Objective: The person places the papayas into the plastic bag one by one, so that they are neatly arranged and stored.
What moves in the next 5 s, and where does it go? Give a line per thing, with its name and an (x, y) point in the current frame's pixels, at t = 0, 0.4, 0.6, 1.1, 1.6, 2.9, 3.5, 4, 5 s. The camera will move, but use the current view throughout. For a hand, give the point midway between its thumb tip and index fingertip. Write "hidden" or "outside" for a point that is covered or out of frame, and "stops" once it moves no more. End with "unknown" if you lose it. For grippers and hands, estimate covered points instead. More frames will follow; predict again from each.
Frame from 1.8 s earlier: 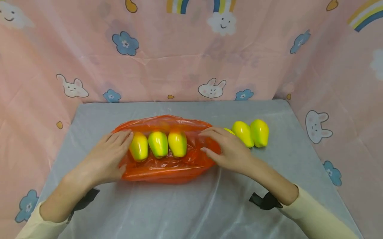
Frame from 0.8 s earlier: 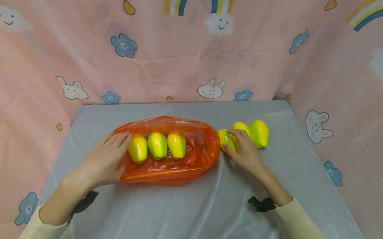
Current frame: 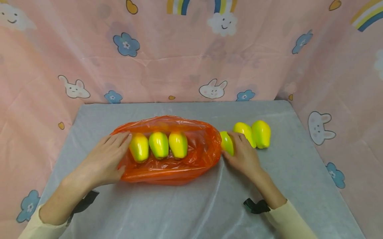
yellow-green papaya: (227, 143) (229, 145) (230, 145) (231, 143) (232, 137) (204, 121) (183, 131) (175, 147) (192, 139)
right hand: (231, 142) (233, 143) (234, 143) (236, 141) (238, 134) (211, 117) (187, 126) (176, 142) (198, 131)

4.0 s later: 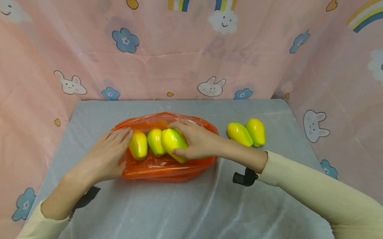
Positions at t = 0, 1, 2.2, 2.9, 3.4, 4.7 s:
yellow-green papaya: (175, 144) (192, 136) (195, 139) stops
right hand: (176, 139) (197, 129) (194, 134) (205, 151) (210, 146) (241, 133)

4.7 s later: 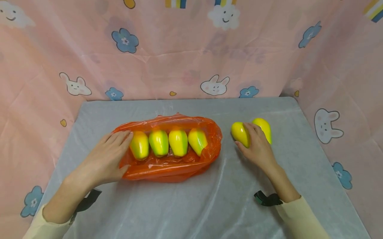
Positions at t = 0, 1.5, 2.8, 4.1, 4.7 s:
yellow-green papaya: (241, 134) (241, 125) (188, 126) (146, 148) (137, 154)
right hand: (245, 133) (245, 124) (192, 127) (149, 147) (140, 151)

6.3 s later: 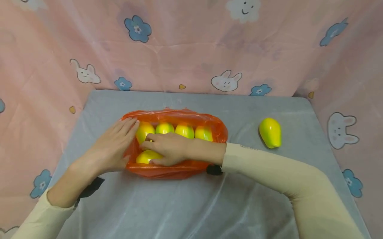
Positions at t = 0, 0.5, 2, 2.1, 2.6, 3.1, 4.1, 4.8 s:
right hand: (152, 156) (159, 151) (222, 122) (227, 121) (247, 121) (261, 122) (274, 126) (270, 123)

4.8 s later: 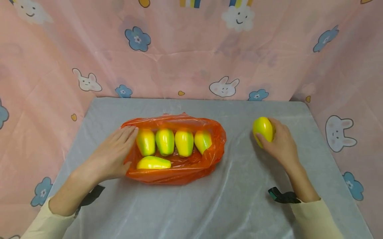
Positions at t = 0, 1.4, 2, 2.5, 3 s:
yellow-green papaya: (263, 131) (197, 127) (174, 140) (177, 152) (182, 160)
right hand: (267, 127) (200, 125) (178, 141) (182, 153) (186, 161)

